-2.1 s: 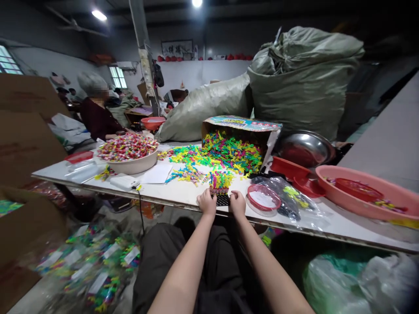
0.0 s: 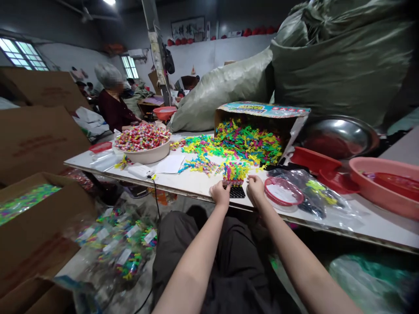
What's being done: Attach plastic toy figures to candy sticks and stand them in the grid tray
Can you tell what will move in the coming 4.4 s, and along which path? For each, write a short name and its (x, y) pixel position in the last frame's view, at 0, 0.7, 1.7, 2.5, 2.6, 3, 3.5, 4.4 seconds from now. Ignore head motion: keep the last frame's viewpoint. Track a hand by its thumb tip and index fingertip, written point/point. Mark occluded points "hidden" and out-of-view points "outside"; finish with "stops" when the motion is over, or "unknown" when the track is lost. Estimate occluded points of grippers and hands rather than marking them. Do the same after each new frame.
left hand: (229, 185)/(226, 184) (228, 185)/(226, 184) (231, 184)/(229, 181) (214, 174)/(214, 173) (213, 176)/(213, 174) (201, 173)/(201, 170) (205, 170)/(203, 168) (212, 166)/(214, 169)
right hand: (251, 180)/(248, 176) (243, 186)/(242, 185) (237, 185)/(236, 182) (239, 183)/(239, 180) stops

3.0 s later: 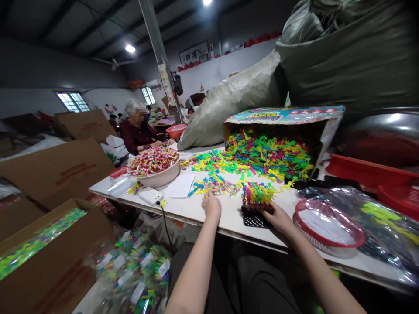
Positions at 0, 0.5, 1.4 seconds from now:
left hand: (211, 198)/(212, 193) (216, 194)/(214, 191) (224, 190)/(227, 192)

